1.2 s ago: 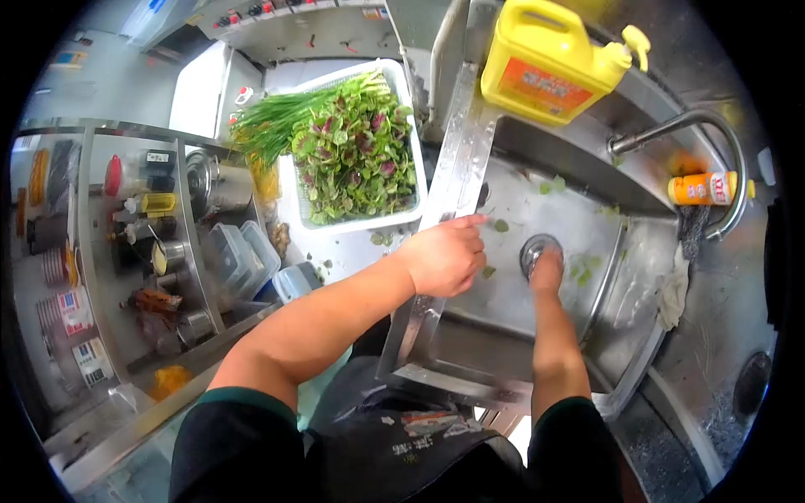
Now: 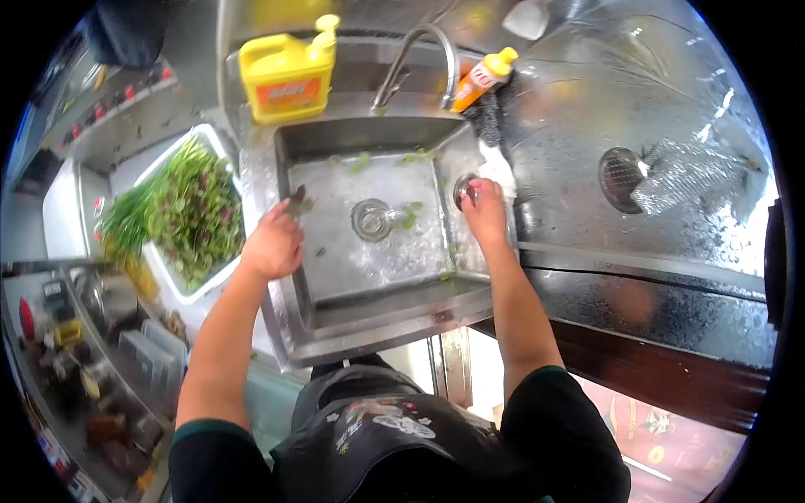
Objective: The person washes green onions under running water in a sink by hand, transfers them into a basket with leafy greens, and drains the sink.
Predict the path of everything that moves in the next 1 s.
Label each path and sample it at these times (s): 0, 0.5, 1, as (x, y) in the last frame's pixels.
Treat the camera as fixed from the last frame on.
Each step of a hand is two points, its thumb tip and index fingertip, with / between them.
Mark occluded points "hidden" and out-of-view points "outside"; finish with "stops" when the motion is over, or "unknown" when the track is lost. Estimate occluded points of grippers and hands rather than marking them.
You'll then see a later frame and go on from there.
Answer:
round metal sink stopper: (467, 191) (436, 123) (422, 102)
right hand: (466, 195)/(474, 183) (436, 137)/(442, 121) (430, 124)/(438, 115)

